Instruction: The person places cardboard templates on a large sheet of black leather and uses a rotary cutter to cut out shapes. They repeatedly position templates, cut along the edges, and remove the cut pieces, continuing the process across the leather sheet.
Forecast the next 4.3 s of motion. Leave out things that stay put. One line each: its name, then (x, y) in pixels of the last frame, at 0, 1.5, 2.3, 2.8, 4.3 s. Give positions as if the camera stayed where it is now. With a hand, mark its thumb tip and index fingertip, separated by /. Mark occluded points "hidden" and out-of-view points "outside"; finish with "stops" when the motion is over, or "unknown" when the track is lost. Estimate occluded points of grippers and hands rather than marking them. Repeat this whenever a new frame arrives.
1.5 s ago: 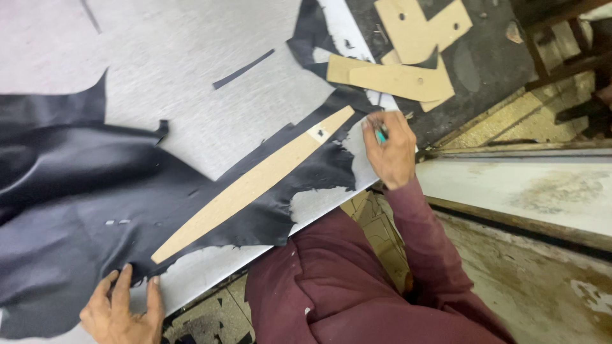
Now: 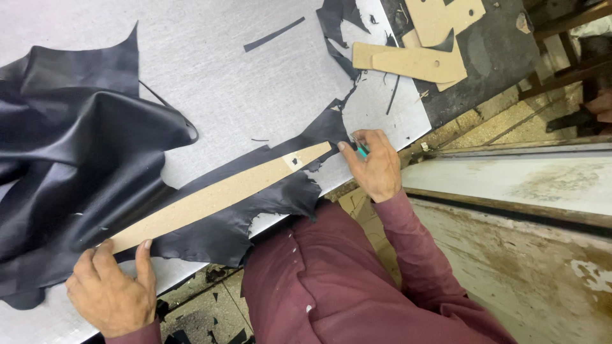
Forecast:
long tapered cardboard template: (218, 196) (255, 172) (227, 193) (235, 198) (290, 188)
teal-handled cutter: (360, 150) (345, 148) (364, 148) (344, 155) (339, 138)
large black leather sheet: (81, 162) (56, 182) stops
left hand: (145, 251)/(109, 254) (219, 137)/(179, 134) (175, 231)/(124, 249) (186, 248)/(145, 247) (375, 282)/(385, 263)
right hand: (344, 145)/(356, 135) (348, 153)/(343, 139) (358, 145)/(354, 132) (341, 152)/(327, 137) (333, 138)/(325, 126)

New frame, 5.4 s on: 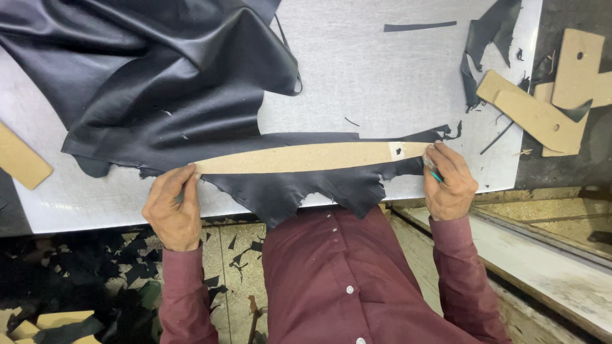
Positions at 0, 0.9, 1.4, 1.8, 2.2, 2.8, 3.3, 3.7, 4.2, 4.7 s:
teal-handled cutter: (433, 172) (434, 180) (443, 167) (252, 172) (251, 173) (250, 173) (332, 172) (390, 172) (457, 171) (446, 168)
left hand: (195, 175)/(191, 166) (192, 174)/(196, 169) (184, 172)/(174, 158) (228, 148)/(219, 138) (225, 143)/(230, 133) (219, 157)/(222, 149) (359, 151)/(384, 154) (342, 145)/(377, 150) (352, 157)/(370, 149) (372, 154)/(374, 151)
right hand: (429, 164)/(431, 149) (431, 174)/(438, 156) (443, 169)/(448, 155) (266, 182)/(253, 170) (209, 186)/(190, 171) (263, 188)/(248, 168) (287, 201)/(281, 188) (387, 176)/(383, 165) (462, 181)/(468, 174) (422, 174)/(422, 166)

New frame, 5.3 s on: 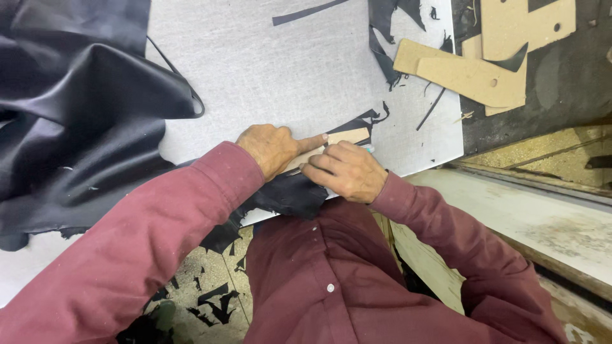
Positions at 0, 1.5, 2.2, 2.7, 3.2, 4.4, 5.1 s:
teal-handled cutter: (368, 149) (378, 146) (237, 176) (158, 186) (252, 159) (413, 125) (378, 193)
left hand: (293, 155)/(326, 136) (323, 175)/(358, 147) (238, 232)/(199, 195) (238, 254)/(197, 204) (250, 249)/(206, 201) (373, 207)/(345, 147) (223, 198)/(226, 171)
right hand: (322, 177)/(307, 168) (380, 170)/(382, 150) (250, 181)/(235, 177) (128, 222)/(100, 215) (215, 183)/(185, 170) (360, 141)/(347, 122) (373, 196)/(378, 182)

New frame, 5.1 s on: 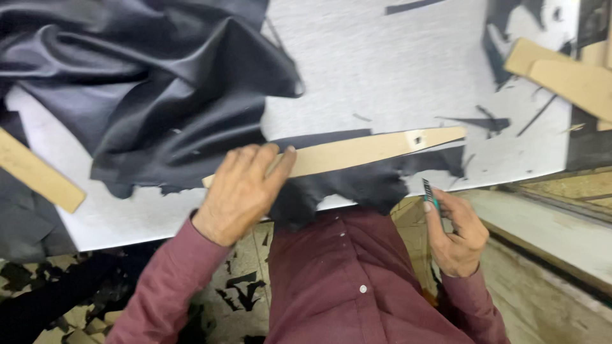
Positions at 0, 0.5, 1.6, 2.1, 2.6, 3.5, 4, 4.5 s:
long tapered cardboard template: (335, 155) (335, 155) (339, 146) (292, 44) (295, 46) (262, 109) (306, 124) (314, 84)
teal-handled cutter: (431, 196) hidden (383, 241) (486, 121) (457, 148) outside outside outside
tapered black leather strip: hidden hidden hidden (343, 148) (399, 125) (218, 14) outside hidden
left hand: (280, 176)/(289, 150) (252, 145)/(278, 140) (271, 182)/(274, 148) (228, 140)/(212, 110) (234, 135)/(217, 104) (232, 135)/(205, 98) (237, 162)/(214, 134) (241, 150)/(217, 110)
right hand: (426, 199)/(434, 185) (199, 201)/(192, 180) (372, 237)/(391, 220) (460, 124)/(482, 126) (448, 150)/(466, 141) outside unknown

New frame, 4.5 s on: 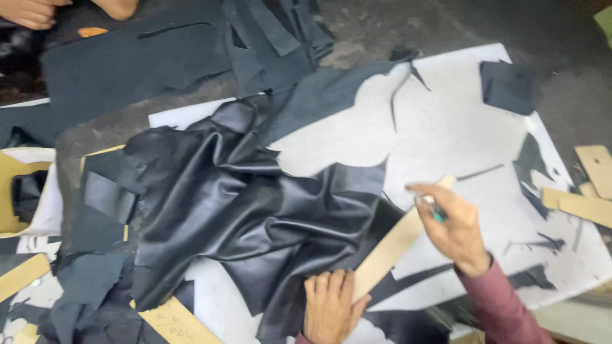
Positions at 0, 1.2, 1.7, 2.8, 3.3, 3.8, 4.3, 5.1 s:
long tapered cardboard template: (397, 241) outside hidden hidden hidden hidden hidden hidden
teal-handled cutter: (435, 210) outside outside (538, 243) outside (587, 221) (589, 219) (506, 296)
large black leather sheet: (258, 201) (258, 201) (258, 201) (258, 201) (258, 201) (276, 207) (290, 239) (311, 240)
ragged black leather offcut: (435, 320) (435, 320) (435, 320) (444, 276) outside hidden hidden hidden
left hand: (369, 300)/(351, 271) outside outside (411, 327)/(395, 296) outside (431, 281)/(424, 265) (487, 313)/(488, 303) (341, 332)/outside
right hand: (418, 199)/(411, 186) outside outside (533, 240)/(544, 240) outside (579, 229)/(587, 209) (570, 217)/(573, 207) (485, 299)/(482, 291)

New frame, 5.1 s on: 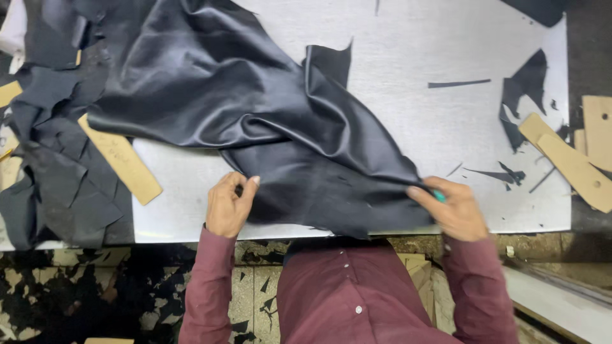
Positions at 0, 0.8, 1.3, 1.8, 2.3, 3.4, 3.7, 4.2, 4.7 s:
teal-handled cutter: (437, 195) (438, 203) (439, 209) (379, 221) (425, 193) (437, 107) (421, 165) (440, 123) outside
large black leather sheet: (268, 110) (321, 143) (398, 141) (401, 133) (345, 161) (362, 92) (361, 94) (367, 96) (419, 76)
left hand: (256, 183)/(245, 195) (268, 215)/(261, 209) (366, 239)/(367, 217) (331, 90)/(333, 86) (229, 178)/(208, 161) (259, 194)/(249, 176) (196, 133)/(161, 109) (209, 125)/(216, 110) (153, 138)/(154, 125)
right hand: (414, 192)/(417, 188) (490, 78)/(497, 68) (420, 198)/(437, 177) (363, 222)/(379, 195) (408, 179)/(443, 148) (421, 93)/(438, 75) (405, 155)/(428, 145) (419, 108)/(426, 116) (545, 33)/(568, 18)

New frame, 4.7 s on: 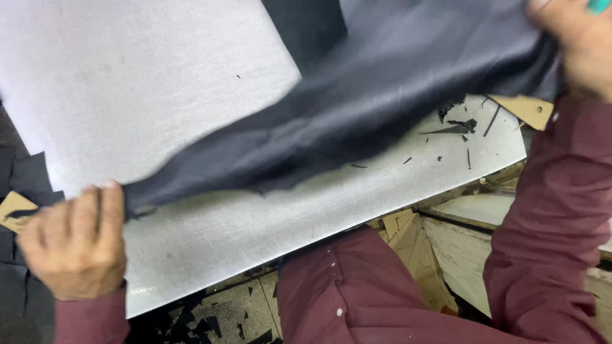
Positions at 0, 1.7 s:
teal-handled cutter: (598, 5) (551, 154)
large black leather sheet: (392, 72) (354, 84)
left hand: (105, 201)/(102, 186) (306, 181)/(256, 150)
right hand: (517, 5)/outside (537, 158)/(559, 135)

